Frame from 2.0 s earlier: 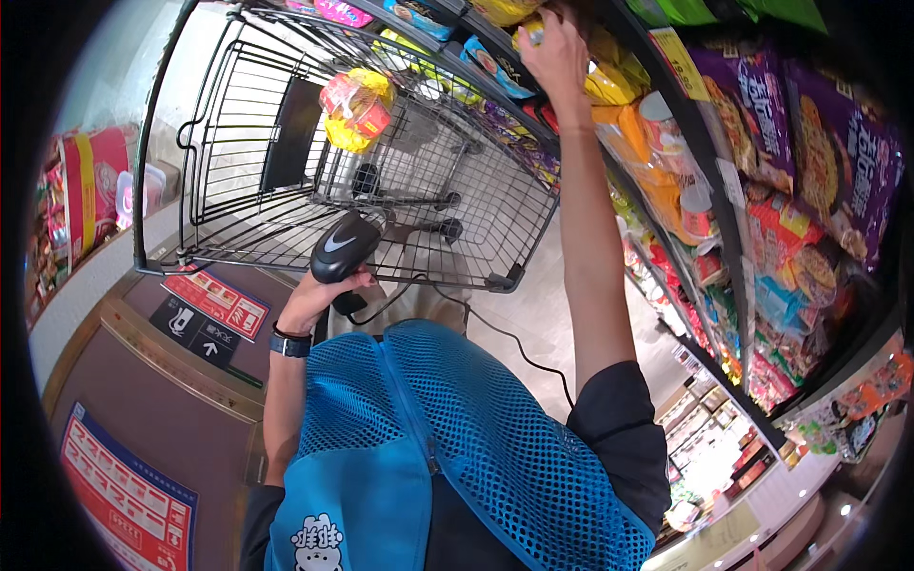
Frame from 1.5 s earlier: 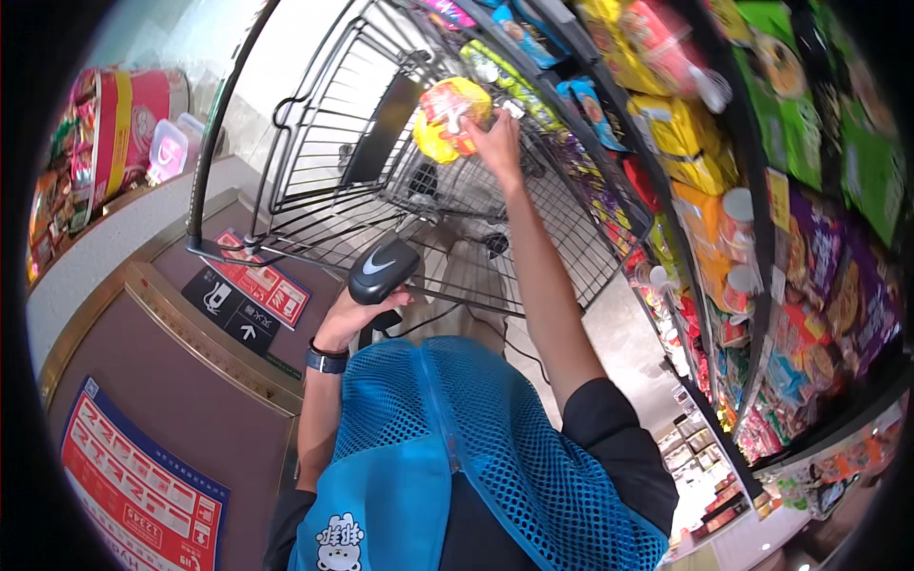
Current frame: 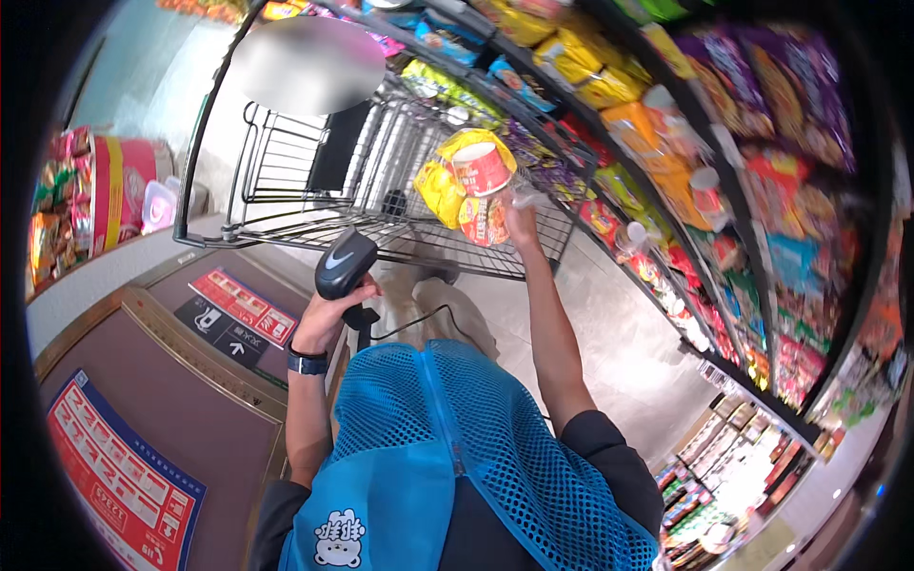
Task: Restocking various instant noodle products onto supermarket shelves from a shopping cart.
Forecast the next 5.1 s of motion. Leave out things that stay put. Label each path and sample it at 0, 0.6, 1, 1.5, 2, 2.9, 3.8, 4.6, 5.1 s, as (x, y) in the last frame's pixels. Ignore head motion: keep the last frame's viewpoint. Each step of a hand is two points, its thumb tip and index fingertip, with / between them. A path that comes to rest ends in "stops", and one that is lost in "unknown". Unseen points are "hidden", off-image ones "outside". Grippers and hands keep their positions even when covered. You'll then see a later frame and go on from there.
black handheld barcode scanner: (344, 266) (416, 274) (335, 225) (343, 221) (349, 222) (366, 232) (367, 236) (384, 231) (414, 213)
yellow noodle multipack with attached cups: (468, 181) (569, 156) (592, 116) (585, 89) (589, 75) (598, 61) (606, 57) (592, 65) (593, 68)
left hand: (374, 291)/(372, 285) (439, 318)/(439, 304) (349, 263)/(351, 243) (355, 260)/(360, 245) (359, 256)/(364, 243) (376, 267)/(382, 251) (380, 274)/(382, 261) (396, 270)/(397, 257) (427, 255)/(429, 241)
right hand: (504, 195)/(505, 195) (580, 215)/(578, 197) (579, 169)/(578, 151) (570, 138)/(569, 124) (581, 111)/(581, 97) (609, 72)/(608, 63) (623, 56)/(625, 50) (606, 99)/(601, 74) (571, 224)/(584, 221)

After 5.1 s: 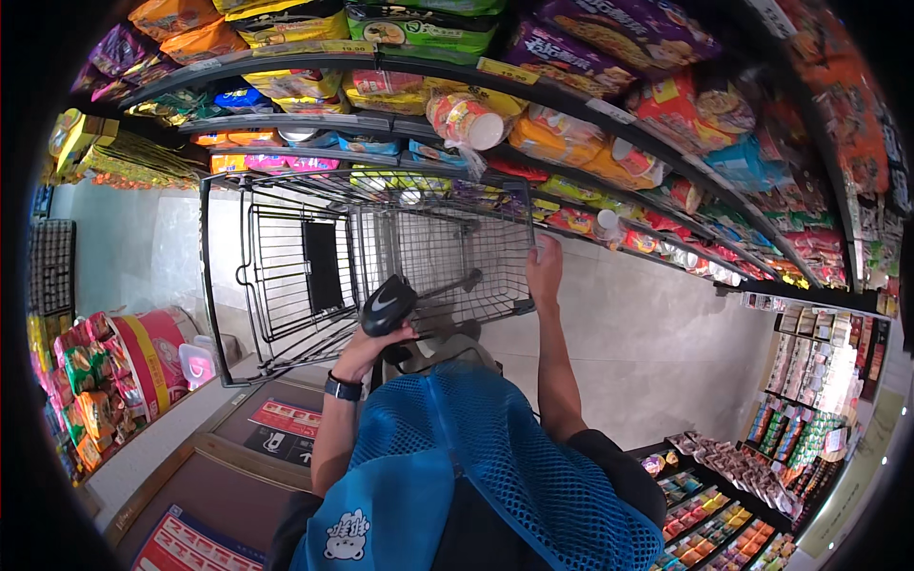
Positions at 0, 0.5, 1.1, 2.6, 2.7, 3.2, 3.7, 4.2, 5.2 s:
black handheld barcode scanner: (387, 307) (449, 343) (450, 377) (687, 428) (691, 413) (703, 407) (688, 420) (714, 366) (721, 338)
black wire shopping cart: (368, 264) (376, 264) (360, 265) (507, 319) (515, 323) (525, 322) (536, 313) (541, 310) (560, 295)
left hand: (409, 333)/(408, 322) (476, 365)/(473, 357) (482, 377)/(478, 372) (694, 415)/(690, 417) (700, 404)/(695, 405) (711, 401)/(707, 400) (697, 412)/(692, 411) (719, 367)/(715, 364) (726, 343)/(721, 339)
right hand: (530, 250)/(540, 241) (517, 294)/(528, 277) (498, 276)/(495, 261) (627, 343)/(614, 340) (635, 352)/(624, 350) (635, 333)/(632, 330) (647, 315)/(640, 316) (655, 316)/(648, 311) (669, 296)/(662, 292)

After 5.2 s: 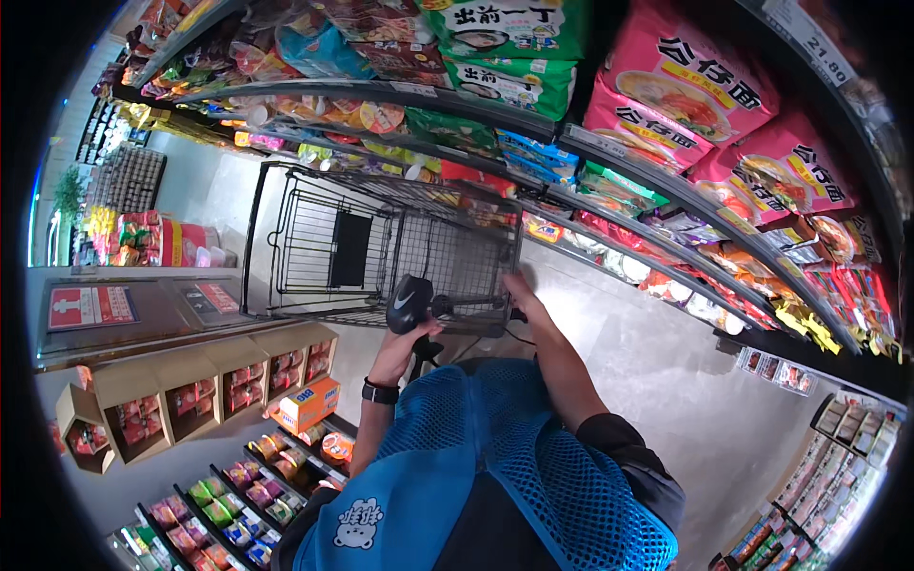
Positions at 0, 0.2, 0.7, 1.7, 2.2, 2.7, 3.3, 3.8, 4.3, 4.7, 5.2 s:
black handheld barcode scanner: (408, 304) (392, 288) (362, 271) (347, 274) (333, 293) (331, 326) (325, 332) (314, 308) (340, 282) (345, 291) (330, 300)
dark green noodle multipack: (453, 133) (453, 133) (453, 133) (456, 138) (465, 235) (432, 252) (397, 238) (396, 229) stops
left hand: (431, 323)/(430, 315) (413, 307)/(412, 301) (371, 296)/(376, 287) (363, 292)/(363, 286) (353, 314)/(355, 301) (356, 347)/(356, 338) (331, 335)/(337, 329) (326, 321)/(325, 316) (355, 311)/(354, 302) (365, 316)/(365, 305) (354, 320)/(350, 312)
right hand: (499, 278)/(502, 274) (508, 276)/(529, 272) (466, 129)/(461, 137) (472, 155)/(467, 163) (503, 258)/(494, 244) (466, 254)/(461, 254) (413, 235)/(418, 239) (409, 251)/(413, 252) (503, 192)/(497, 190) (482, 126)/(474, 134) (478, 141)/(479, 141)

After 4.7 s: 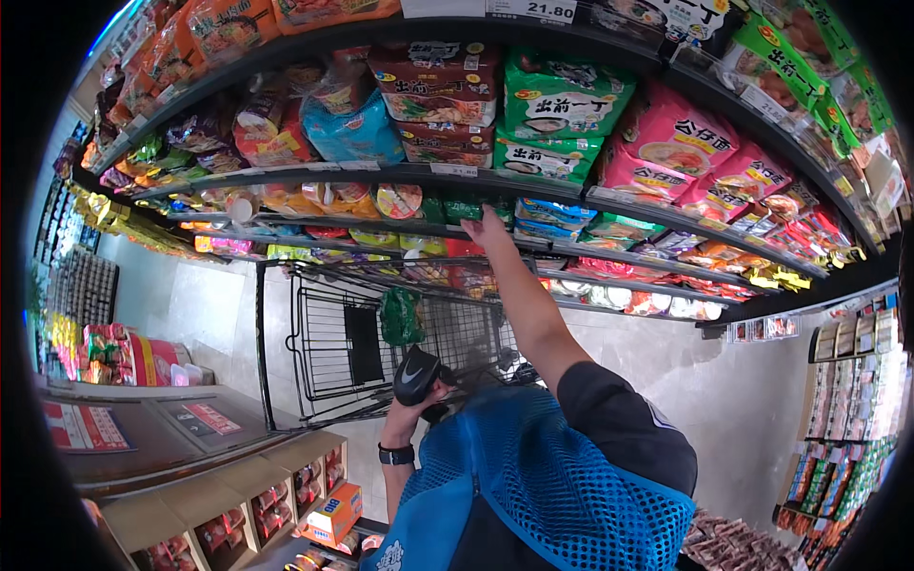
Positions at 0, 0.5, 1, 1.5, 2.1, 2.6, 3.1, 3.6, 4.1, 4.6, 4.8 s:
black handheld barcode scanner: (416, 377) (398, 391) (415, 382) (397, 388) (385, 399) (356, 422) (368, 377) (432, 369) (440, 369) (429, 366) (446, 360)
dark green noodle multipack: (471, 208) (476, 212) (476, 221) (500, 285) (406, 325) (369, 316) stops
blue noodle multipack: (553, 220) (553, 220) (553, 220) (553, 220) (553, 220) (553, 220) (553, 220) (553, 220) (551, 218) (554, 277) (571, 322)
left hand: (445, 396)/(441, 385) (431, 404)/(424, 397) (440, 396)/(437, 389) (424, 401)/(424, 387) (409, 418)/(408, 393) (371, 428)/(370, 419) (386, 397)/(386, 385) (450, 398)/(454, 386) (462, 396)/(460, 387) (454, 389)/(449, 382) (470, 391)/(476, 372)
right hand: (482, 201)/(473, 210) (480, 216)/(478, 216) (481, 239)/(476, 234) (541, 302)/(529, 291) (449, 325)/(448, 326) (397, 314)/(403, 313) (473, 307)/(469, 306) (569, 208)/(559, 215) (559, 211)/(551, 213) (572, 297)/(561, 295) (604, 341)/(591, 331)

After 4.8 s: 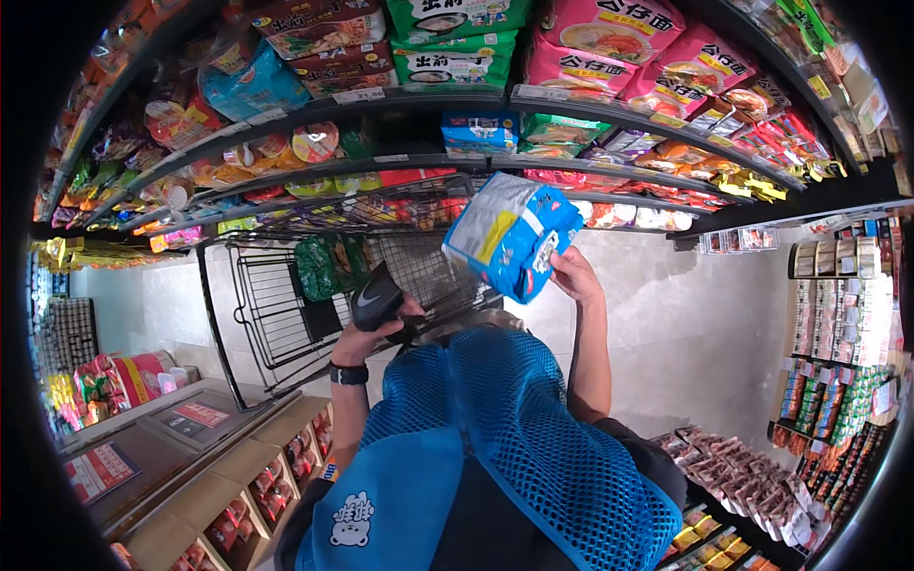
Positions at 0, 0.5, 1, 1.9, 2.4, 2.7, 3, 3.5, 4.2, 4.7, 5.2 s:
black handheld barcode scanner: (376, 298) (388, 326) (353, 390) (376, 321) (452, 312) (462, 318) (429, 344) (390, 365) (342, 344) (361, 334) (324, 373)
blue noodle multipack: (514, 237) (464, 246) (393, 258) (378, 249) stops
blue noodle multipack: (480, 134) (480, 134) (480, 134) (480, 134) (480, 134) (480, 134) (480, 134) (476, 130) (451, 216) (411, 262) (360, 251)
left hand: (406, 327)/(411, 306) (413, 353)/(416, 327) (371, 404)/(370, 387) (396, 348)/(400, 332) (476, 342)/(477, 321) (488, 346)/(485, 323) (462, 363)/(456, 347) (422, 373)/(415, 361) (373, 352)/(367, 339) (385, 356)/(384, 335) (342, 381)/(342, 370)
right hand: (554, 254)/(538, 245) (491, 252)/(488, 263) (402, 253)/(413, 257) (752, 423)/(742, 413) unknown

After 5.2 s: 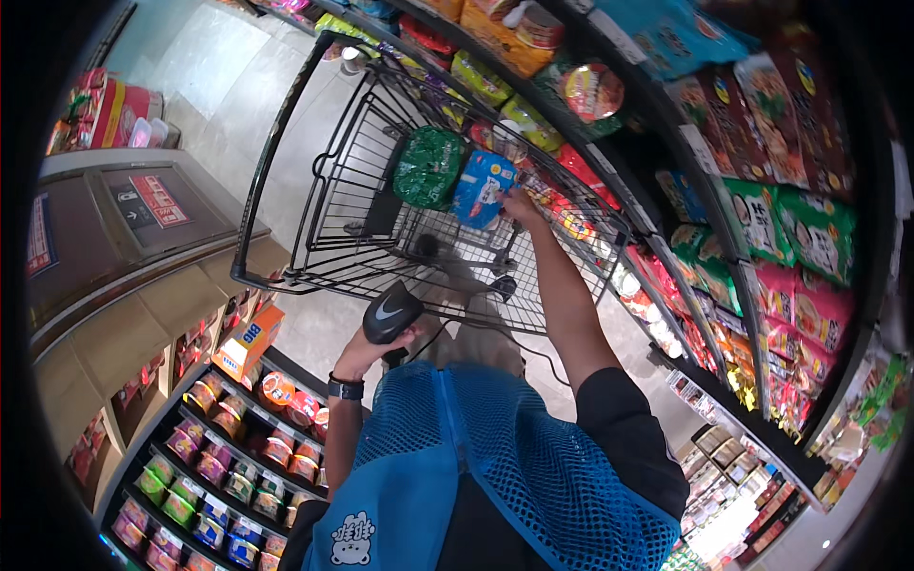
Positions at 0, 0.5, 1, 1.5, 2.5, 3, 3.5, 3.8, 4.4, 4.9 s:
black handheld barcode scanner: (391, 313) (434, 276) (555, 308) (548, 329) (568, 346) (426, 325) (402, 334) (484, 320) (535, 347) (533, 317)
bright green noodle multipack: (706, 267) (706, 267) (706, 267) (707, 276) (632, 354) (539, 233) (532, 223) (549, 235) stops
bright green noodle multipack: hidden hidden hidden hidden (698, 263) (698, 263) (698, 263) (698, 263) (688, 251) (674, 287)
left hand: (413, 340)/(413, 322) (451, 309)/(453, 291) (556, 340)/(555, 330) (554, 356)/(551, 348) (561, 377)/(567, 363) (448, 356)/(447, 340) (427, 362)/(422, 347) (495, 355)/(493, 340) (542, 374)/(540, 364) (541, 345)/(537, 337)
right hand: (495, 192)/(501, 201) (541, 220)/(536, 221) (727, 294)/(716, 286) (723, 273)/(713, 267) (647, 378)/(642, 370) (551, 243)/(546, 247) (538, 243)/(540, 231) (642, 258)/(632, 249) (695, 256)/(684, 251) (667, 309)/(660, 297)

